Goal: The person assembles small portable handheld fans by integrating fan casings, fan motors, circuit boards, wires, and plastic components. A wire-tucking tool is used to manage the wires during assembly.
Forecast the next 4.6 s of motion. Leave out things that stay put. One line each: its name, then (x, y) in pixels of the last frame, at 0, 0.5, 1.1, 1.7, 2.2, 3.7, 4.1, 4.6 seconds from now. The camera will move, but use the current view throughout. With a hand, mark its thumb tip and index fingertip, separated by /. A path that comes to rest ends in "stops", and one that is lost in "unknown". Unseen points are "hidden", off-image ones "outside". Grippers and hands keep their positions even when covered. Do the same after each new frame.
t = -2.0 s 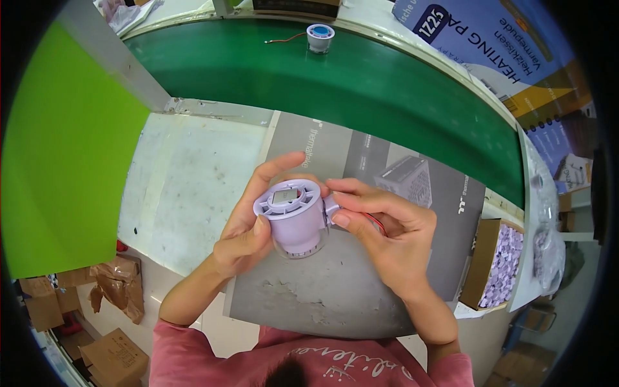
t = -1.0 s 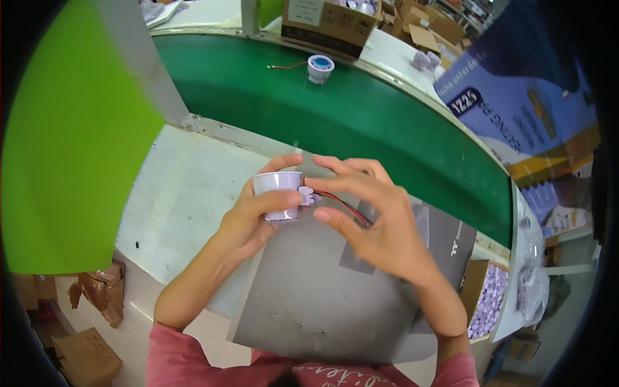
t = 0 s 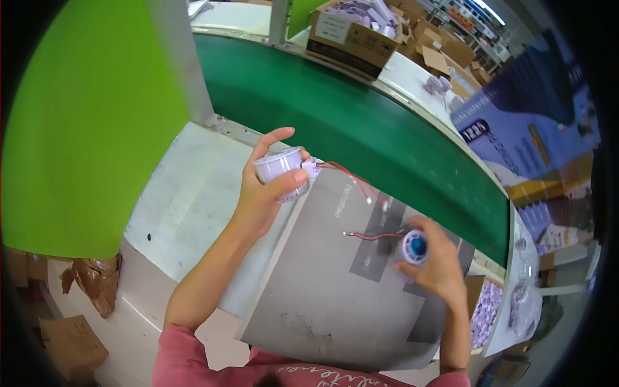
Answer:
lilac fan head with wires: (281, 172) (352, 289) (363, 340) (382, 342) (318, 284) hidden hidden (268, 237)
lilac fan head with wires: (413, 247) hidden hidden (409, 264) stops
small lilac plastic connector: (311, 167) (397, 287) (399, 320) (401, 322) (347, 276) hidden hidden (318, 242)
left hand: (302, 172)/(291, 132) (372, 295)/(363, 237) (377, 333)/(372, 290) (386, 345)/(373, 282) (341, 293)/(303, 217) (206, 253)/(206, 219) (211, 247)/(209, 209) (303, 265)/(288, 158)
right hand: (401, 266)/(414, 222) (398, 352)/(410, 309) (397, 325)/(409, 321) (397, 328)/(414, 323) (351, 284)/(355, 269) (178, 224)/(192, 229) (197, 213)/(199, 222) (320, 249)/(339, 194)

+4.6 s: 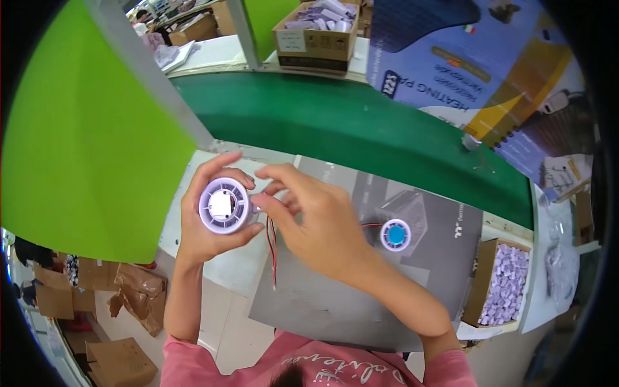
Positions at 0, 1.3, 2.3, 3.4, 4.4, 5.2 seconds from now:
lilac fan head with wires: (225, 205) (306, 120) (296, 109) (263, 116) stops
lilac fan head with wires: (471, 142) hidden hidden (339, 168) hidden hidden
small lilac plastic connector: (255, 204) (324, 114) (311, 106) hidden hidden hidden
small lilac plastic connector: hidden hidden (454, 250) (463, 244) (385, 251) (398, 258)
left hand: (263, 229)/(235, 154) (328, 145)/(315, 106) (315, 125)/(302, 102) (332, 174)/(329, 151) (349, 257)/(351, 255) (370, 259)/(372, 266)
right hand: (256, 208)/(268, 169) (501, 290)/(507, 279) (448, 257)/(456, 240) (463, 253)/(465, 231) (392, 257)/(386, 232) (412, 251)/(391, 244)

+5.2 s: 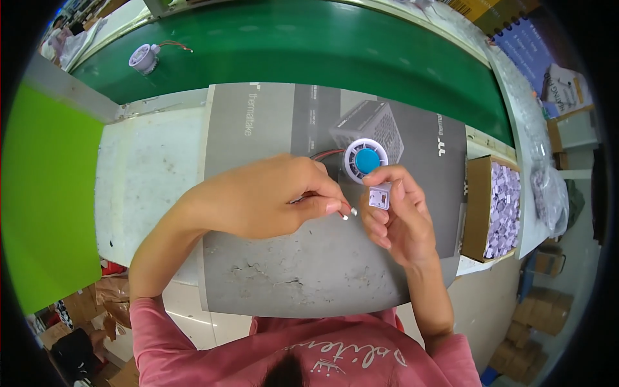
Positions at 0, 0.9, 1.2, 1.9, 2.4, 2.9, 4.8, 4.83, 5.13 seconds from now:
small lilac plastic connector: (379, 197) (539, 182) hidden hidden hidden hidden hidden hidden hidden
small lilac plastic connector: hidden hidden hidden hidden hidden (499, 195) (348, 145) (348, 145) (343, 145)
left hand: (337, 207)/(341, 214) (319, 202)/(312, 199) (304, 180)/(302, 180) (295, 175)/(293, 173) (312, 174)/(305, 176) (326, 176)/(322, 175) (328, 150)/(327, 155) stops
right hand: (398, 183)/(362, 178) (537, 189)/(536, 183) (564, 206)/(561, 212) (559, 188)/(559, 193) (515, 219)/(517, 209) (499, 202)/(499, 179) (353, 158)/(345, 131) (352, 158)/(346, 129) (352, 153)/(345, 125)

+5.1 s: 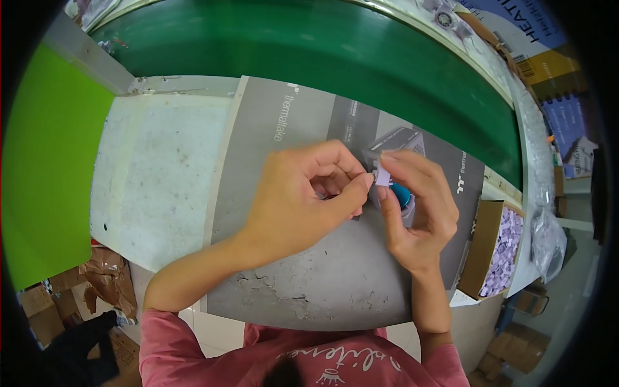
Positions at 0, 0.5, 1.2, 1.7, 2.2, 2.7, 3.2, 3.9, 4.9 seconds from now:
lilac fan head with wires: (299, 238) (299, 238) (304, 230) (291, 244) (313, 255) (338, 280) (393, 277) (436, 263) (466, 176)
small lilac plastic connector: (382, 176) (379, 183) (357, 198) (329, 229) (353, 232) (371, 256) (404, 246) (436, 231) hidden
left hand: (368, 182)/(362, 183) (372, 184)/(363, 178) (305, 257)/(316, 203) (301, 272)/(309, 206) (321, 292)/(329, 201) (334, 297)/(357, 227) (357, 282)/(391, 216) (368, 251)/(433, 242) (393, 167)/(445, 153)
right hand: (387, 184)/(391, 157) (376, 194)/(379, 167) (368, 207)/(363, 191) (339, 240)/(329, 215) (357, 245)/(362, 227) (372, 259)/(380, 250) (401, 262)/(426, 233) (436, 253)/(462, 238) (450, 153)/(440, 155)

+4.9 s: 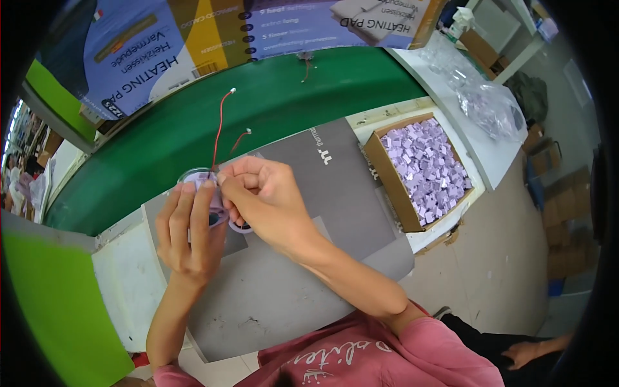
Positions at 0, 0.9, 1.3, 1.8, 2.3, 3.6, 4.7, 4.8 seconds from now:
lilac fan head with wires: (241, 223) (241, 223) (250, 209) (242, 234) (248, 240) stops
lilac fan head with wires: (203, 195) (142, 154) (100, 196) stops
small lilac plastic connector: hidden hidden hidden hidden (420, 153) (290, 159) (281, 177) (281, 179)
left hand: (218, 206)/(206, 185) (150, 166)/(143, 138) (274, 230)/(255, 203) (259, 240)/(233, 220) (291, 216)/(296, 220) (274, 176)/(272, 179) (282, 198)/(274, 196) (283, 201)/(275, 199)
right hand: (220, 176)/(220, 181) (486, 143)/(486, 142) (406, 171)/(408, 158) (406, 171)/(415, 167) (424, 159)/(421, 143) (297, 165)/(284, 146) (291, 184)/(275, 167) (292, 184)/(276, 169)

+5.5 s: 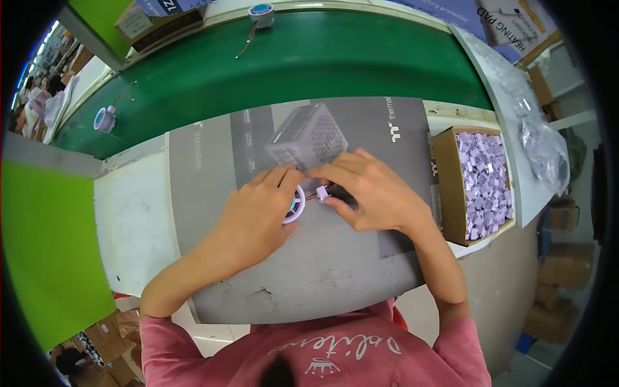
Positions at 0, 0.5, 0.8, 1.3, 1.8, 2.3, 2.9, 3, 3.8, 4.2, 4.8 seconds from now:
lilac fan head with wires: (290, 203) (294, 203) (311, 207) (327, 210) (323, 216) (305, 202) (134, 220) (137, 226) (135, 212) (134, 205) (145, 202)
small lilac plastic connector: (322, 193) (324, 191) (342, 198) (363, 197) (367, 195) (353, 185) hidden hidden hidden hidden (182, 225)
left hand: (294, 226)/(298, 185) (317, 227)/(290, 188) (335, 239)/(310, 184) (347, 246)/(327, 172) (352, 259)/(322, 167) (341, 247)/(304, 150) (138, 210)/(98, 186) (150, 213)/(114, 189) (186, 198)/(174, 175) (150, 213)/(134, 176) (138, 222)/(173, 148)
right hand: (334, 199)/(317, 180) (333, 200)/(326, 179) (349, 206)/(347, 186) (364, 208)/(368, 181) (366, 211)/(377, 186) (346, 203)/(357, 178) (156, 208)/(153, 207) (165, 213)/(161, 214) (128, 234)/(132, 228) (113, 141)/(114, 160) (172, 146)/(160, 134)

